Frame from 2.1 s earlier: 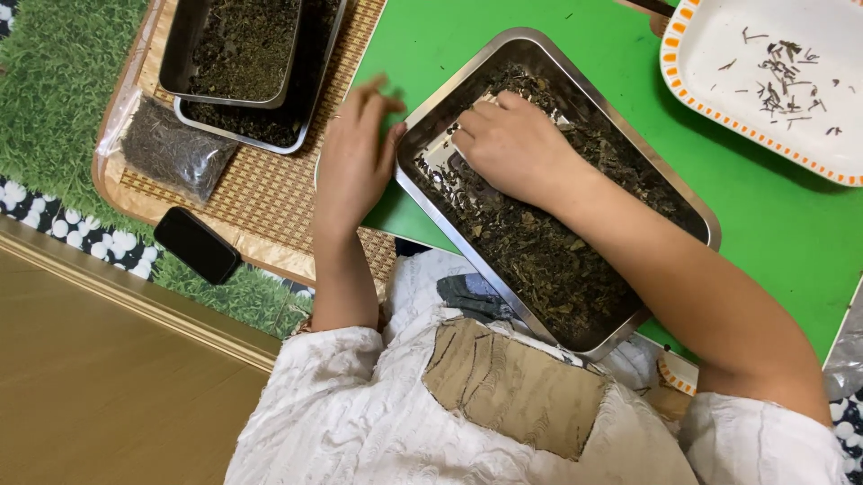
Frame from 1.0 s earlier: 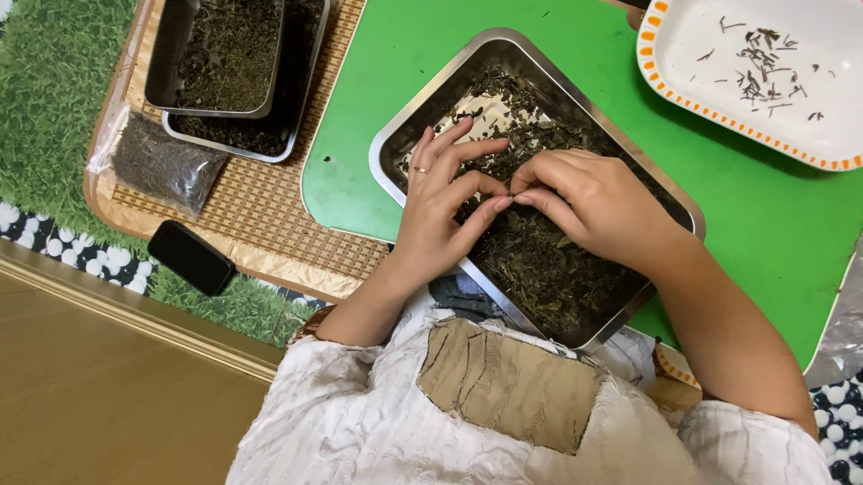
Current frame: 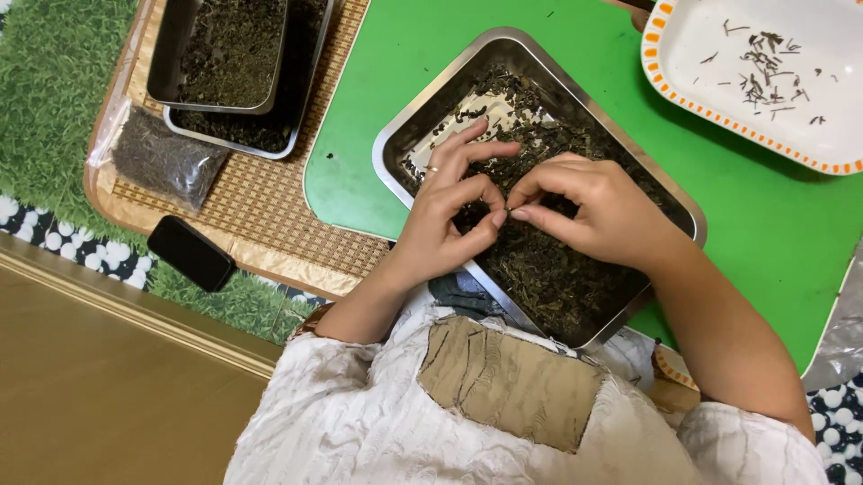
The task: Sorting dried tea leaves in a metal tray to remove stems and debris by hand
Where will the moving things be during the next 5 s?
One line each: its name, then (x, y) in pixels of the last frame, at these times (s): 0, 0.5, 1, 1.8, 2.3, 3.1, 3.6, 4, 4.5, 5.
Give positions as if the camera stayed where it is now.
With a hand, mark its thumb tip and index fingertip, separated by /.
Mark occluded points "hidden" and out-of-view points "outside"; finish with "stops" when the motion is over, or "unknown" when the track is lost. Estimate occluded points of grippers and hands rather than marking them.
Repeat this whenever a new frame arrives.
pile of dried tea leaves: (539, 242) (539, 242) (539, 242) (533, 195) (530, 216) (535, 216) (532, 217) (542, 191) (534, 198) (534, 203)
left hand: (508, 213)/(498, 218) (502, 222)/(497, 226) (466, 182)/(460, 189) (399, 144)/(421, 142) (415, 148)/(435, 146) (419, 142)/(429, 138) (420, 146)/(430, 141) (425, 147)/(433, 141) (437, 149)/(446, 146) (445, 156)/(452, 152)
right hand: (517, 213)/(516, 206) (523, 202)/(518, 207) (787, 37)/(790, 31) (567, 162)/(548, 123) (476, 153)/(466, 143) (460, 150)/(463, 159) (474, 147)/(476, 147) (620, 118)/(630, 106) (540, 155)/(538, 146) (535, 166)/(540, 155)

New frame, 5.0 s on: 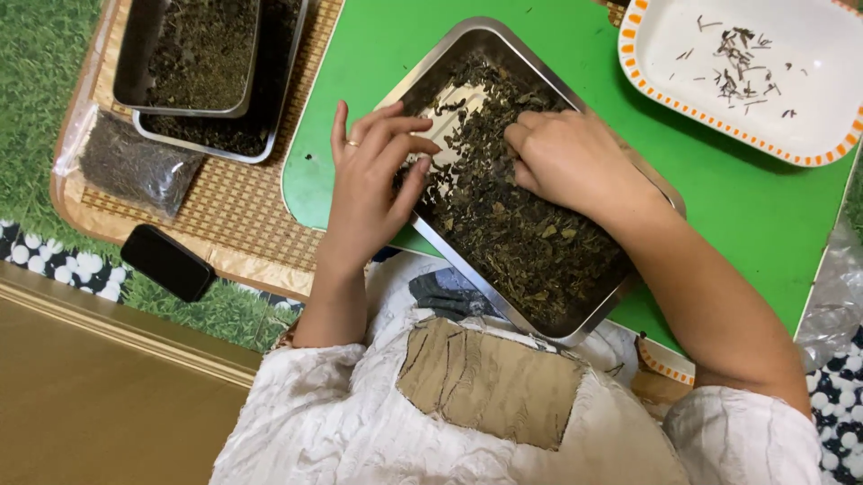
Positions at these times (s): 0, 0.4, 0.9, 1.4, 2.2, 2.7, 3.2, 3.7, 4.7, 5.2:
pile of dried tea leaves: (520, 205) (520, 199) (527, 202) (524, 207) (538, 193) (534, 202) (529, 211) (534, 192) (534, 192) (543, 190)
left hand: (430, 160)/(437, 156) (447, 171)/(452, 168) (483, 192)/(485, 188) stops
right hand: (520, 168)/(524, 156) (539, 179)/(544, 171) (536, 188)/(541, 180) (526, 188)/(540, 185) (651, 111)/(644, 110) (549, 165)/(535, 150) (516, 153)/(519, 158) (562, 160)/(561, 157) (708, 102)/(707, 98) (596, 257)/(575, 251)

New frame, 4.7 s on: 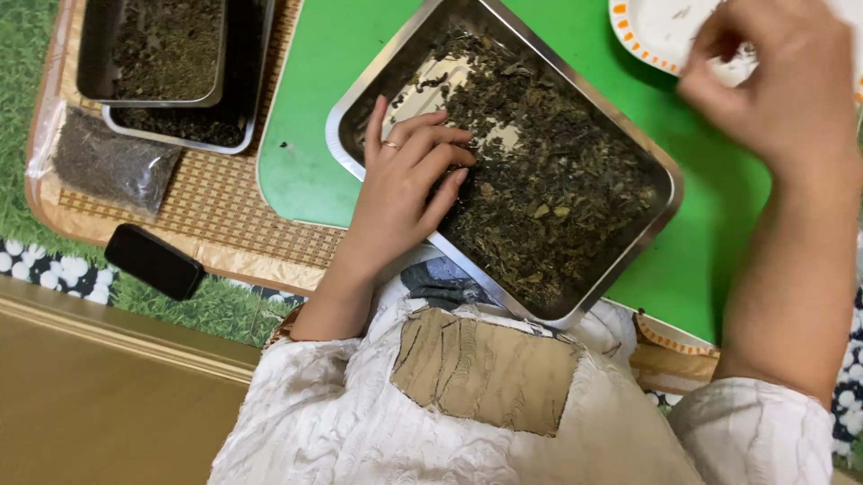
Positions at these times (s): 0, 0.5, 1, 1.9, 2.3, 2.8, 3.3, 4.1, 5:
pile of dried tea leaves: (523, 164) (527, 167) (503, 152) stops
left hand: (465, 169)/(469, 165) (468, 169)/(471, 164) (498, 218)/(495, 198) (526, 243)/(522, 213) (521, 226)/(526, 180) (509, 210)/(508, 165) (511, 211)/(512, 173) (508, 200)/(511, 165) (508, 196)/(515, 166)
right hand: (703, 63)/(702, 58) (588, 234)/(566, 229) (565, 181)/(545, 174) (575, 169)/(566, 158) (589, 172)/(562, 164) (572, 177)/(566, 168) (575, 186)/(575, 177) (555, 172)/(558, 168) (558, 165)/(575, 167)

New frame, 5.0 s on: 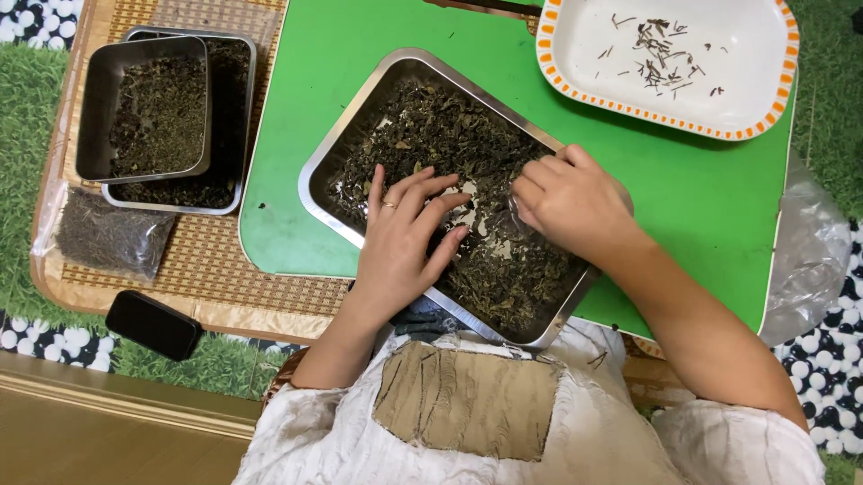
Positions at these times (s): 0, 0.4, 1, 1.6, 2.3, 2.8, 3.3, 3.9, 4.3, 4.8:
left hand: (466, 228)/(469, 200) (463, 230)/(466, 202) (402, 223)/(427, 214) (417, 217)/(414, 197) (401, 209)/(403, 195) (398, 211)/(403, 198) (400, 211)/(403, 196) (441, 231)/(440, 217) (435, 224)/(436, 210) (464, 247)/(458, 219)
right hand: (515, 194)/(531, 194) (542, 177)/(550, 176) (509, 186)/(487, 157) (534, 205)/(527, 195) (497, 174)/(485, 167) (482, 163)/(436, 151) (469, 167)/(453, 160) (461, 160)/(456, 157) (486, 142)/(487, 130) (555, 124)/(540, 97)

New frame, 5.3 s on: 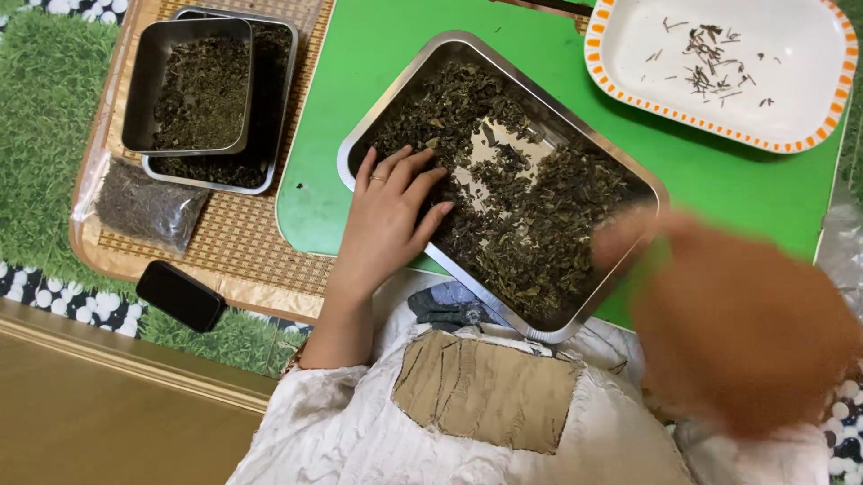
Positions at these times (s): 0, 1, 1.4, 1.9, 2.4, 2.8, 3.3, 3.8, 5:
left hand: (452, 205)/(444, 173) (515, 288)/(508, 255) (485, 247)/(478, 213) (428, 226)/(452, 214) (420, 210)/(442, 196) (488, 250)/(498, 227) (488, 248)/(496, 227) (488, 247)/(496, 226) (509, 262)/(507, 231)
right hand: (558, 249)/(572, 241) (686, 431)/(662, 415) (560, 260)/(557, 251) (547, 207)/(539, 200) (545, 191)/(520, 175) (530, 206)/(530, 200) (524, 213)/(536, 213) (533, 203)/(536, 198) (561, 230)/(564, 225)

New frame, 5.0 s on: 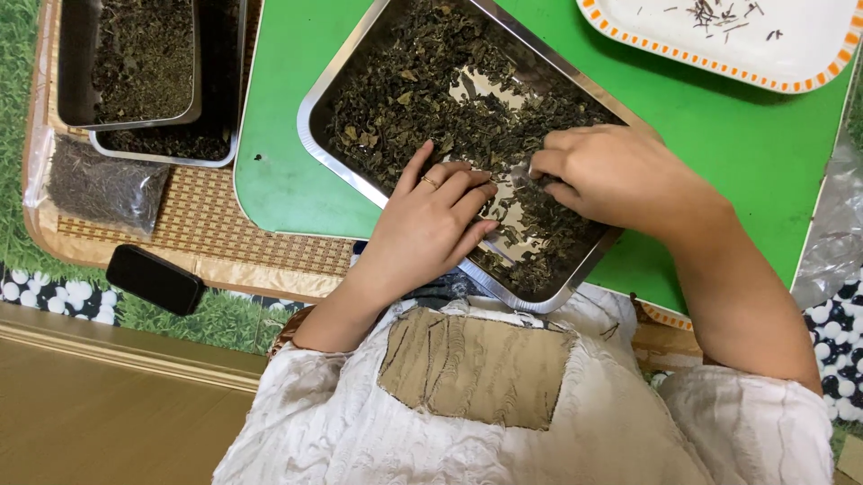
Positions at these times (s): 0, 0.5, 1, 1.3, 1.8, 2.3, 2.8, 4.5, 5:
left hand: (497, 225)/(494, 190) (497, 224)/(495, 191) (498, 225)/(495, 192) (497, 224)/(497, 191) (496, 222)/(496, 192) (496, 222)/(498, 192) (496, 222)/(498, 192) (492, 220)/(493, 196) (464, 200)/(462, 168)
right hand: (552, 185)/(555, 179) (538, 192)/(546, 187) (534, 200)/(534, 184) (554, 169)/(553, 168) (539, 191)/(528, 191) (537, 188)/(518, 191) (540, 194)/(547, 192) unknown

